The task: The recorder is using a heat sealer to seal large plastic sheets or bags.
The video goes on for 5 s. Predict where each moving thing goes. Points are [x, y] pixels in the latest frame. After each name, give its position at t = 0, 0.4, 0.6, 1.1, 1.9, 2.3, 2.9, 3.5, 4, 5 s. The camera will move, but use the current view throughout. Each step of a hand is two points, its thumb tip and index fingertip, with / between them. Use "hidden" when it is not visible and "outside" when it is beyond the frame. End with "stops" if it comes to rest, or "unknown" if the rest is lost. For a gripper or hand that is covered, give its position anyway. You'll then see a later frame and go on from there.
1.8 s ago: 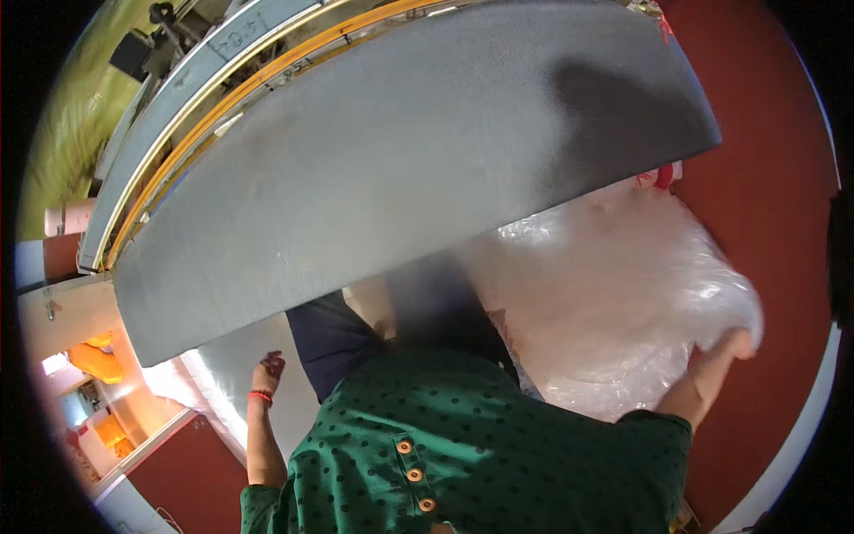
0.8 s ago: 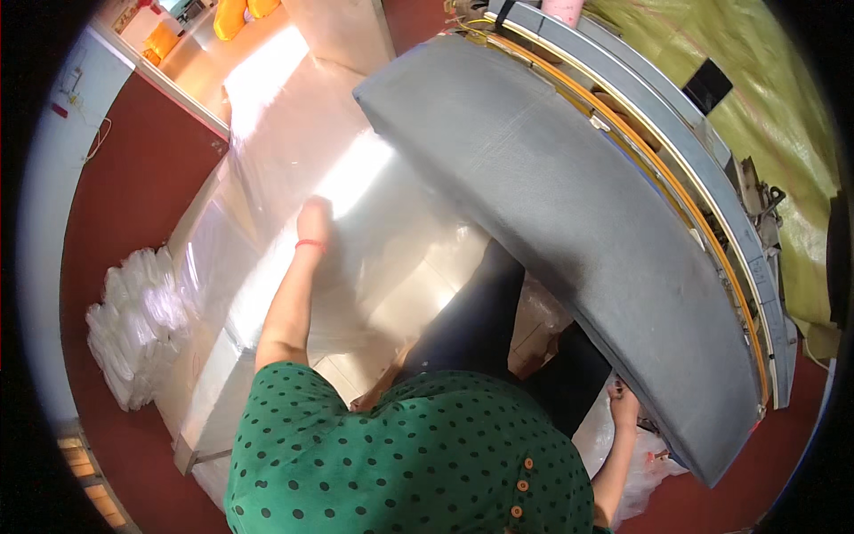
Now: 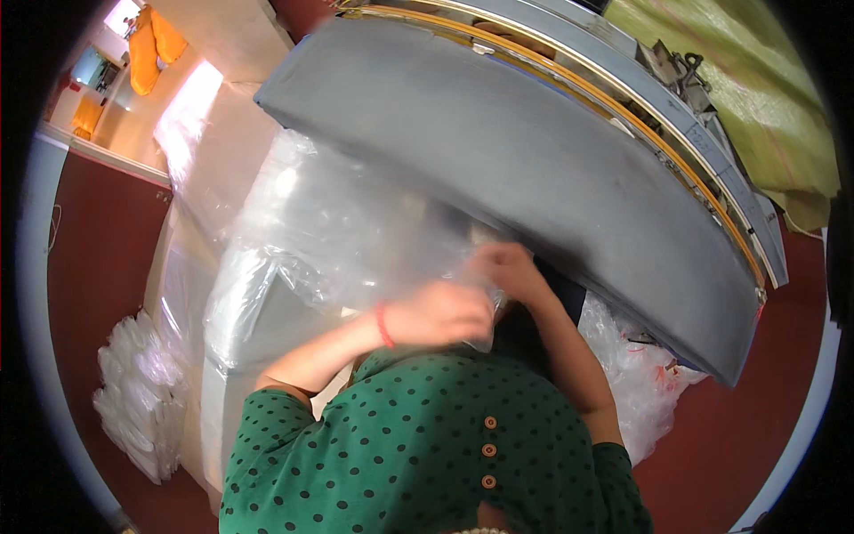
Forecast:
large clear plastic sheet: [347, 240] [401, 243] [435, 242] [476, 286] [485, 225] [528, 226] [518, 237] [506, 176] stops
large clear plastic sheet: hidden hidden hidden [340, 280] [340, 280] [340, 280] [340, 280] [340, 280] [236, 326] [204, 303]
left hand: [481, 321]/[485, 312] [484, 176]/[480, 177] [464, 130]/[461, 129] [255, 132]/[264, 127] [386, 66]/[380, 48] [396, 58]/[383, 36] [316, 52]/[312, 36] [229, 248]/[216, 243] [220, 390]/[222, 389] [196, 302]/[201, 302]
right hand: [470, 269]/[474, 269] [521, 310]/[525, 294] [601, 340]/[600, 333] [764, 387]/[766, 384] [716, 323]/[719, 326] [791, 308]/[797, 309] [720, 335]/[732, 337] [743, 262]/[752, 256] [716, 199]/[728, 184] [633, 174]/[634, 154]

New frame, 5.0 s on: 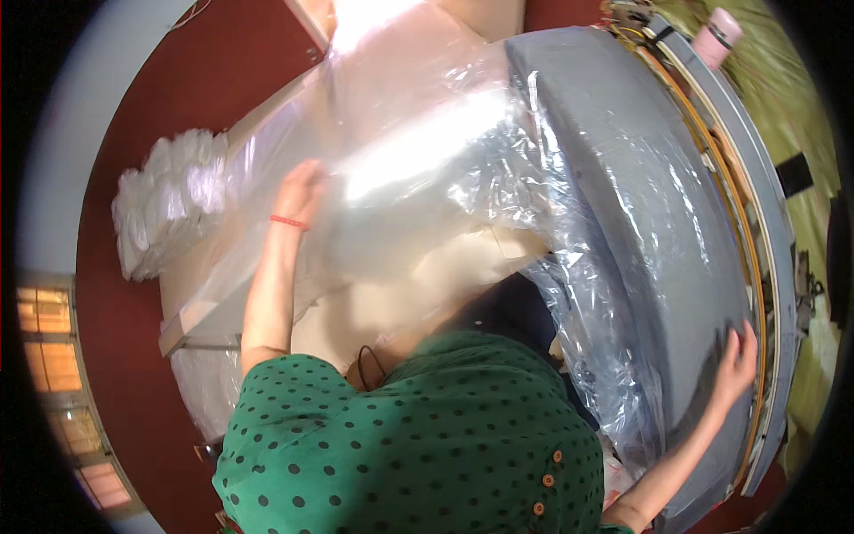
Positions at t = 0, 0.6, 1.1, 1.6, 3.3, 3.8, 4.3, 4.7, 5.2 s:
large clear plastic sheet: [627, 254] [627, 254] [627, 254] [627, 254] [627, 254] [627, 254] [627, 254] [614, 275] [598, 295]
large clear plastic sheet: [374, 187] [562, 200] [603, 427] [631, 385] [586, 285] [593, 287] [607, 309] [653, 331] [661, 335]
left hand: [314, 169]/[318, 172] outside [579, 402]/[584, 394] [711, 268]/[709, 265] [595, 114]/[606, 89] [624, 114]/[631, 93] [654, 121]/[652, 111] [638, 67]/[631, 73] [646, 63]/[639, 69]
right hand: [738, 335]/[747, 322] [565, 331]/[567, 321] outside [703, 488]/[697, 493] [712, 493]/[707, 499] [698, 516]/[695, 517] outside [726, 491]/[722, 491] [735, 479]/[732, 480]

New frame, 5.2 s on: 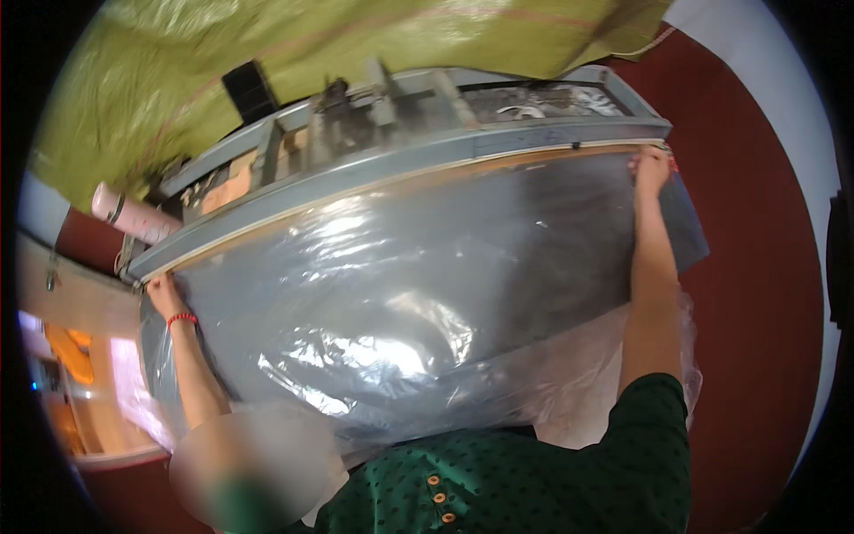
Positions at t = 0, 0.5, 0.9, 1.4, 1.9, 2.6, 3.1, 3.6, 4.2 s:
large clear plastic sheet: [414, 294] [360, 333] [321, 365] [387, 396] [420, 304] [438, 283] [386, 309] [365, 311] [369, 304]
large clear plastic sheet: [414, 307] [354, 355] [298, 414] [382, 423] [500, 382] [528, 360] [494, 388] [378, 369] [381, 356]
left hand: [167, 259]/[172, 269] [164, 289]/[165, 287] [148, 398]/[144, 394] [167, 414]/[166, 409] [165, 312]/[153, 307] [601, 306]/[592, 300] [359, 448]/[363, 444] [213, 373]/[200, 355] [229, 324]/[223, 311]
right hand: [653, 149]/[652, 154] [584, 101]/[593, 92] [231, 325]/[234, 312] [696, 214]/[696, 214] [702, 223]/[705, 227] [695, 211]/[696, 214] [698, 210]/[698, 212] [695, 207]/[698, 207] [706, 210]/[708, 211]

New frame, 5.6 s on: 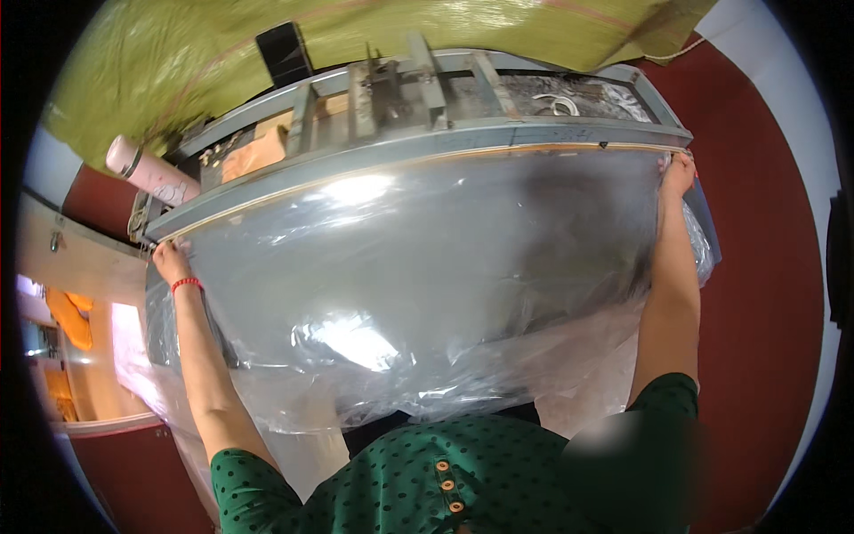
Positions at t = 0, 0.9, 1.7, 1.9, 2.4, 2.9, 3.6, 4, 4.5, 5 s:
large clear plastic sheet: [427, 287] [400, 347] [436, 314] [444, 303] [406, 296] [407, 282] [417, 283] [476, 296] [442, 281] [454, 302]
large clear plastic sheet: [427, 300] [406, 360] [473, 367] [473, 361] [517, 362] [504, 327] [487, 316] [489, 310] [449, 296] [462, 316]
left hand: [165, 239]/[175, 246] [264, 406]/[270, 402] [166, 293]/[154, 285] [152, 287]/[143, 286] [521, 400]/[531, 370] [397, 260]/[388, 257] [409, 237]/[396, 237] [271, 197]/[281, 202] [229, 208]/[233, 215] [247, 226]/[257, 239]
right hand: [674, 151]/[674, 151] [574, 172]/[576, 170] [703, 220]/[706, 223] [705, 220]/[706, 222] [702, 215]/[702, 217] [700, 214]/[704, 219] [725, 225]/[723, 224] [689, 176]/[689, 177] [615, 141]/[619, 148] [657, 167]/[662, 171]

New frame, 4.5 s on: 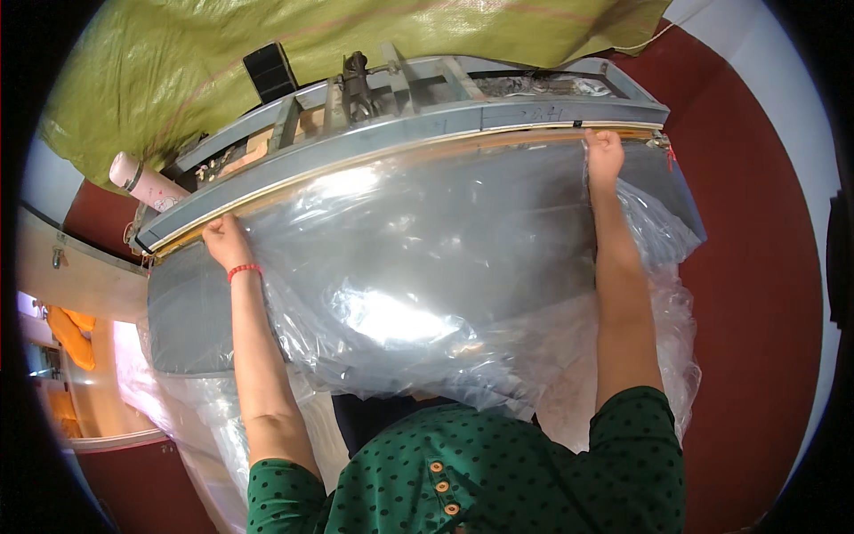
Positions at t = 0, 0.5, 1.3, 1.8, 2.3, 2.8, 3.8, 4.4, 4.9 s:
large clear plastic sheet: [427, 274] [437, 291] [383, 381] [366, 339] [358, 310] [465, 281] [383, 274] [377, 274] [384, 283]
large clear plastic sheet: [434, 287] [445, 304] [394, 392] [377, 348] [464, 352] [502, 342] [436, 358] [386, 320] [389, 318]
left hand: [226, 214]/[230, 221] [243, 229]/[252, 241] [307, 291]/[293, 300] [174, 366]/[170, 362] [177, 294]/[162, 288] [391, 216]/[398, 216] [226, 423]/[228, 410] [207, 328]/[188, 305] [216, 273]/[213, 275]
right hand: [591, 130]/[596, 137] [634, 151]/[640, 155] [323, 285]/[318, 285] [566, 148]/[561, 147] [685, 197]/[689, 203] [676, 192]/[678, 200] [678, 187]/[681, 193] stops

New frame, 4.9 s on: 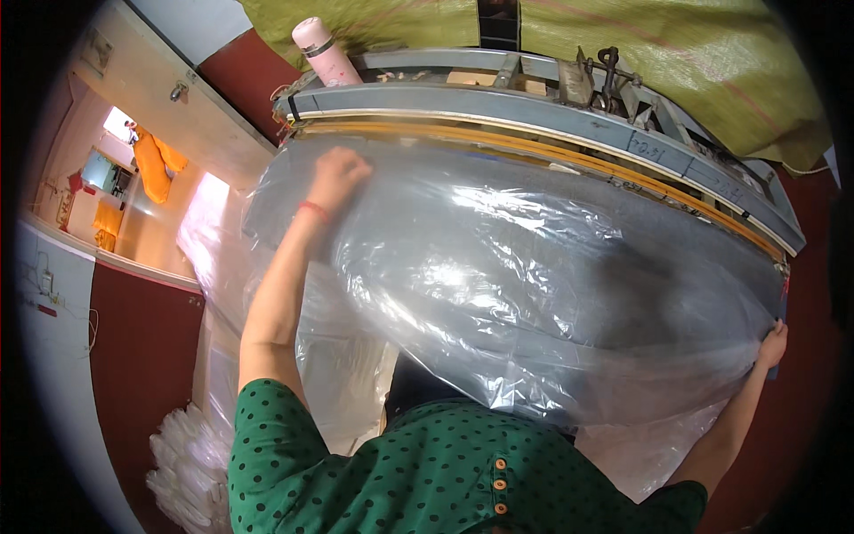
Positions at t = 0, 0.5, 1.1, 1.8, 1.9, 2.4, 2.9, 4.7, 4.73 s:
large clear plastic sheet: [500, 267] [506, 265] [572, 275] [563, 273] [563, 273] [479, 267] [519, 295] [559, 294] [554, 292]
large clear plastic sheet: [514, 300] [521, 302] [571, 290] [558, 285] [558, 284] [485, 282] [525, 309] [557, 308] [552, 306]
left hand: [368, 174]/[363, 173] [393, 164]/[385, 159] [331, 132]/[331, 142] [327, 126]/[329, 130] [329, 131]/[330, 133] [281, 183]/[281, 184] [354, 286]/[353, 277] [396, 140]/[393, 142] [387, 136]/[386, 139]
right hand: [781, 320]/[780, 322] [796, 380]/[795, 373] [783, 270]/[783, 270] [784, 264]/[782, 262] [785, 256]/[785, 258] [605, 200]/[607, 206] [758, 312]/[758, 322] [767, 305]/[764, 310] [767, 295]/[765, 299]

